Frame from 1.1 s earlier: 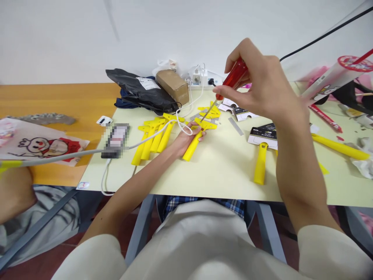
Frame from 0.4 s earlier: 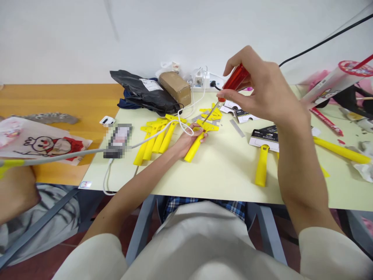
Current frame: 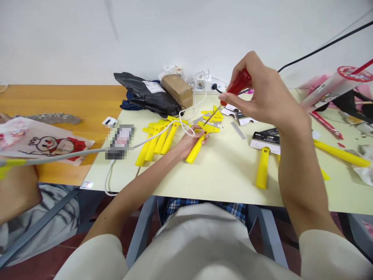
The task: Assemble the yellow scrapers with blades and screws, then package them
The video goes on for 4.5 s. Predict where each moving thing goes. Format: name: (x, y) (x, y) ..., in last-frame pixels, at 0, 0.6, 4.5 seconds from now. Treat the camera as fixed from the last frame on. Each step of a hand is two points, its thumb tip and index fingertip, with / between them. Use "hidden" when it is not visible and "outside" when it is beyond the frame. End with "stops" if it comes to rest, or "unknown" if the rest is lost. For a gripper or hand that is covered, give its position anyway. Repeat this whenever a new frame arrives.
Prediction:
yellow plastic scraper: (199, 142) (199, 142) (215, 151)
left hand: (207, 132)/(199, 128) (206, 132)/(199, 128) (220, 157)/(214, 151)

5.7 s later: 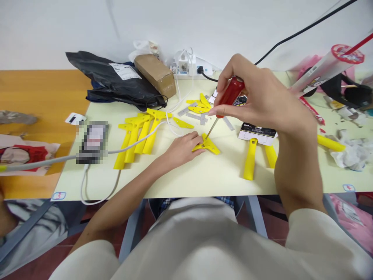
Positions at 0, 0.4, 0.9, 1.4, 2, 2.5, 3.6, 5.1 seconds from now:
red-handled screwdriver: (225, 104) (234, 109) (230, 103) (248, 100) (239, 110) (236, 111) (255, 99) (243, 108)
yellow plastic scraper: (202, 145) (203, 145) (202, 144) (204, 144) (202, 142) (202, 141) (198, 136) (199, 136)
left hand: (204, 149)/(200, 146) (205, 150)/(201, 146) (205, 149)/(201, 145) (205, 150)/(201, 147) (204, 147)/(199, 145) (204, 147)/(199, 145) (199, 141)/(196, 138) (199, 140)/(200, 136)
right hand: (212, 116)/(218, 95) (225, 123)/(231, 106) (220, 111)/(224, 95) (235, 116)/(237, 90) (231, 119)/(245, 97) (226, 122)/(237, 106) (250, 106)/(261, 91) (240, 113)/(246, 101)

